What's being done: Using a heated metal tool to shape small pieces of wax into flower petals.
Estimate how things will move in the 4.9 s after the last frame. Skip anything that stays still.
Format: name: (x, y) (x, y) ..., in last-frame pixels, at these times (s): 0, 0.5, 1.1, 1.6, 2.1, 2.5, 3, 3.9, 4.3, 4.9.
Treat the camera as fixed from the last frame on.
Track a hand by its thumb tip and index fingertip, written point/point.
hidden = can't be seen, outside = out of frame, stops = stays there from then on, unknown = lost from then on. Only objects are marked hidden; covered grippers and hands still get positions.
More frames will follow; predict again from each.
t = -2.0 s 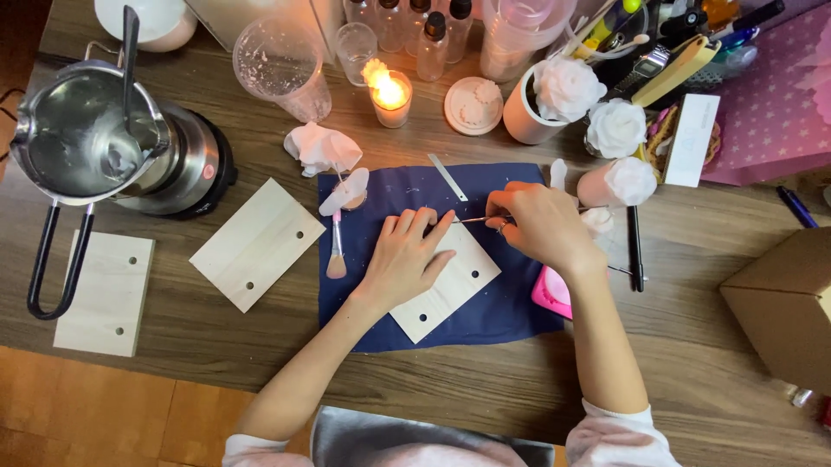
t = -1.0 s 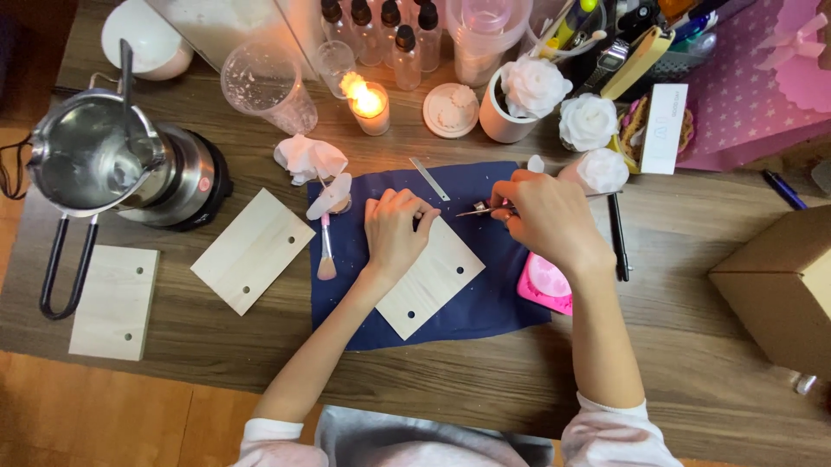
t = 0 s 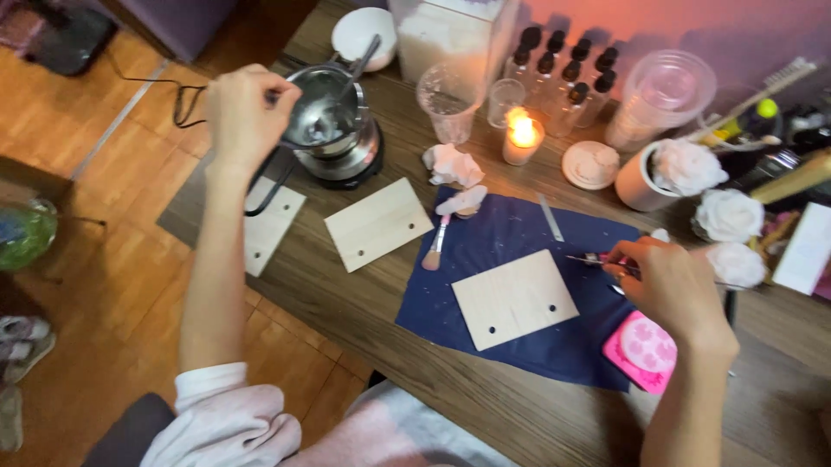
thin metal sculpting tool: (619, 265) (600, 263) (606, 265) (613, 268) (616, 273) (622, 280) (657, 289) (691, 266) (685, 264) (696, 275)
left hand: (297, 89)/(295, 98) (298, 87)/(303, 65) (535, 278)/(542, 271) (533, 255)/(545, 252) (531, 236)/(528, 244) (562, 284)/(543, 275) (560, 276)/(556, 257) (612, 243)/(603, 257) (615, 235)/(606, 250) (616, 240)/(608, 263)
right hand: (610, 270)/(616, 265) (595, 266)/(604, 270) (574, 287)/(577, 276) (608, 279)/(594, 271) (604, 278)/(598, 268) (614, 285)/(608, 281) (648, 302)/(641, 287) (676, 263)/(672, 265) (671, 263)/(669, 260) (687, 274)/(670, 267)

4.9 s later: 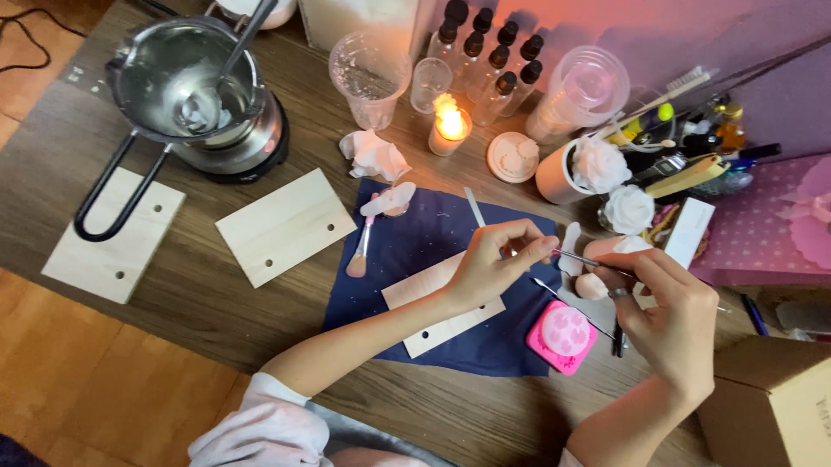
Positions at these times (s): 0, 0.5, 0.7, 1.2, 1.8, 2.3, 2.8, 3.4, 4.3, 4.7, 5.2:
thin metal sculpting tool: (621, 272) (607, 277) (605, 277) (592, 272) (594, 275) (594, 279) (593, 278) (582, 273) (488, 266) (478, 270) (472, 269)
left hand: (554, 241)/(544, 262) (541, 236)/(542, 242) (537, 234)/(537, 241) (533, 230)/(527, 249) (536, 234)/(530, 253) (534, 232)/(518, 259) (534, 232)/(516, 261) (523, 226)/(500, 260) (402, 216)/(380, 185) (403, 210)/(387, 180) (408, 216)/(390, 172)
right hand: (611, 271)/(598, 266) (592, 269)/(588, 267) (594, 274)/(585, 268) (590, 273)/(581, 270) (596, 274)/(585, 284) (573, 282)/(581, 273) (587, 279)/(578, 269) (589, 280)/(573, 271) (489, 277)/(491, 269) (476, 275)/(479, 273) (472, 274)/(472, 272)

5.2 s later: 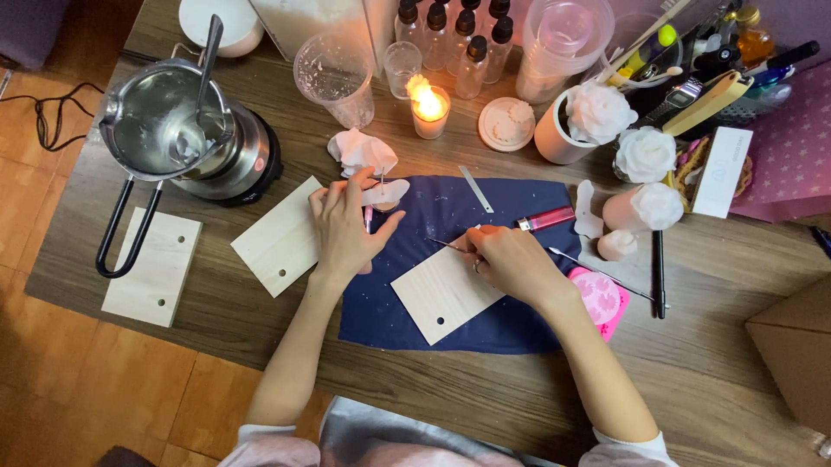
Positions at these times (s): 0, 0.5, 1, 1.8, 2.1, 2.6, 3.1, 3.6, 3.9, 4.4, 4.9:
thin metal sculpting tool: (478, 256) (489, 243) (489, 244) (492, 249) (492, 250) (482, 248) (409, 284) (399, 284) (424, 294) (422, 302) (573, 254)
left hand: (401, 212)/(373, 173) (402, 213)/(364, 169) (437, 249)/(418, 256) (440, 252)/(431, 256) (440, 253)/(427, 260) (430, 247)/(418, 263) (410, 283)/(400, 285) (402, 295)/(394, 282) (438, 295)/(409, 288) (453, 297)/(421, 297) (453, 273)/(457, 275)
right hand: (478, 260)/(478, 258) (479, 247)/(485, 242) (477, 258)/(486, 251) (491, 251)/(504, 257) (491, 248)/(510, 260) (475, 250)/(496, 258) (410, 284)/(432, 287) (408, 284)/(431, 288) (423, 288)/(433, 286) (442, 274)/(448, 287) (568, 247)/(589, 251)

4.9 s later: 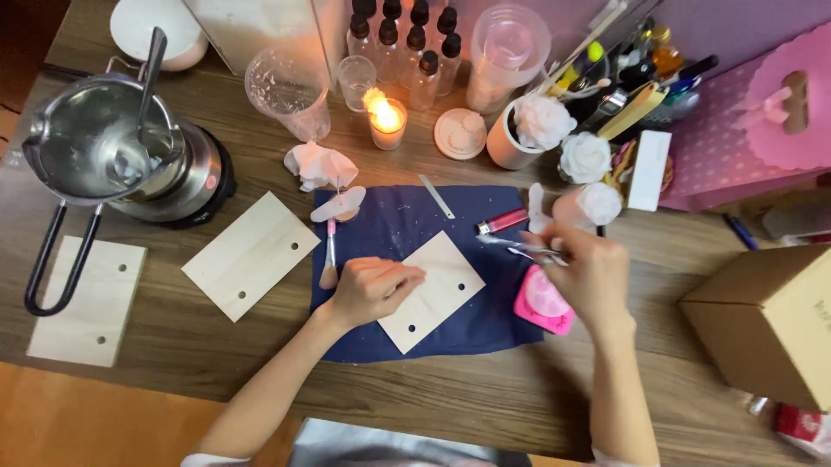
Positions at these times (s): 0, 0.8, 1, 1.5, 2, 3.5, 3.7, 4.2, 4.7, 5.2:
thin metal sculpting tool: (530, 248) (570, 249) (570, 245) (551, 259) (498, 284) (448, 252) (450, 253) (445, 271) (450, 285) (474, 287)
pale wooden board with two holes: (425, 292) (409, 289) (399, 291) (369, 287) (224, 283) stops
small wax flower bud: (568, 240) (571, 246) (570, 243) (555, 246) (492, 268) (407, 259) (403, 247) (392, 242) (396, 253) (402, 263)
left hand: (420, 275)/(424, 276) (422, 321)/(434, 249) (418, 324)/(422, 256) (389, 330)/(371, 256) (270, 291)/(204, 242) (426, 263)/(421, 242) (409, 246)/(417, 233) (395, 238)/(403, 234) (431, 271)/(409, 235) (435, 281)/(416, 255)
right hand: (525, 242)/(543, 243) (561, 258)/(593, 234) (560, 248)/(587, 232) (549, 264)/(568, 238) (494, 287)/(498, 258) (451, 258)/(432, 253) (454, 265)/(440, 247) (449, 277)/(435, 270) (452, 295)/(439, 275) (469, 291)/(458, 279)

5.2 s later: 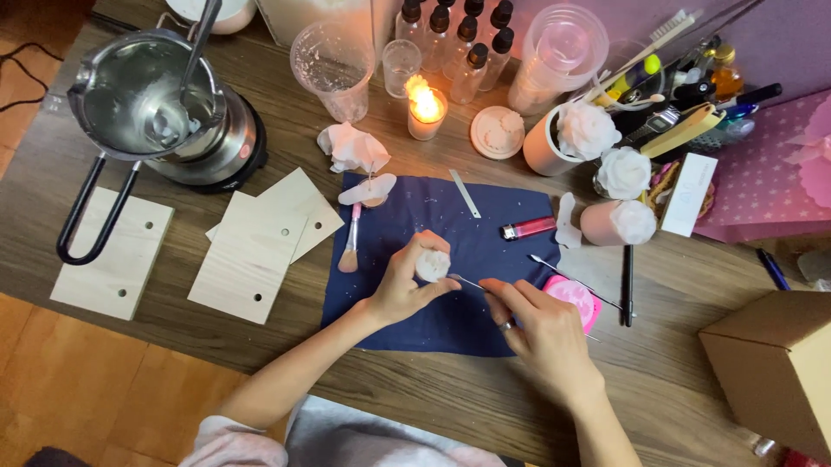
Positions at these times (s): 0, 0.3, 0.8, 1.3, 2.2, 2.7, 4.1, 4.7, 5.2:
thin metal sculpting tool: (500, 297) (507, 285) (502, 287) (502, 283) (497, 271) (496, 267) (482, 256) (475, 277) (492, 277)
small wax flower bud: (432, 265) (435, 266) (431, 267) (434, 276) (433, 270) (430, 270) (418, 252) (422, 275) (426, 258)
left hand: (460, 285)/(444, 256) (464, 282)/(441, 255) (450, 261)/(439, 257) (451, 273)/(444, 269) (448, 270)/(443, 266) (447, 271)/(441, 263) (442, 253)/(429, 240) (450, 283)/(434, 265) (446, 260)/(432, 242)
right hand: (494, 301)/(484, 288) (501, 277)/(491, 281) (495, 283)/(471, 283) (495, 284)/(488, 291) (475, 271)/(490, 287) (466, 273)/(479, 282) (461, 265)/(468, 267) (465, 283)/(478, 291) (465, 281)/(473, 283)

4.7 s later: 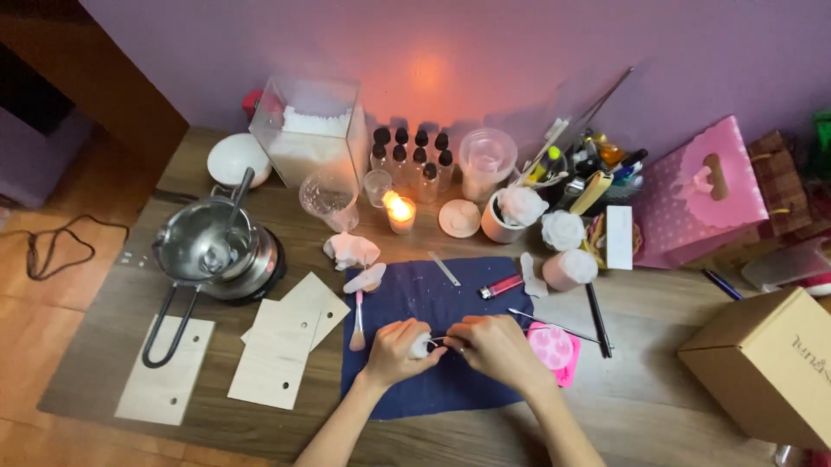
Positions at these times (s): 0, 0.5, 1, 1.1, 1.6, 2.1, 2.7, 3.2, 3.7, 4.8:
thin metal sculpting tool: (461, 337) (475, 335) (472, 327) (471, 327) (469, 320) (469, 335) (469, 336) (456, 337) (460, 339) (463, 326)
small wax flower bud: (419, 345) (421, 330) (428, 322) (425, 325) (418, 316) (412, 317) (413, 317) (408, 318) (406, 326) (411, 324)
left hand: (444, 348)/(428, 335) (438, 329)/(423, 316) (451, 332)/(428, 309) (442, 336)/(424, 314) (426, 316)/(421, 311) (407, 298)/(420, 313) (405, 292)/(419, 311) (393, 297)/(410, 314) (398, 304)/(411, 323) (409, 304)/(417, 317)
right hand: (454, 345)/(466, 349) (454, 343)/(461, 343) (467, 334)/(471, 332) (463, 334)/(469, 331) (466, 331)/(463, 327) (456, 337)/(453, 338) (464, 334)/(470, 344) (460, 349)/(443, 337) (455, 343)/(448, 346) (457, 331)/(455, 331)

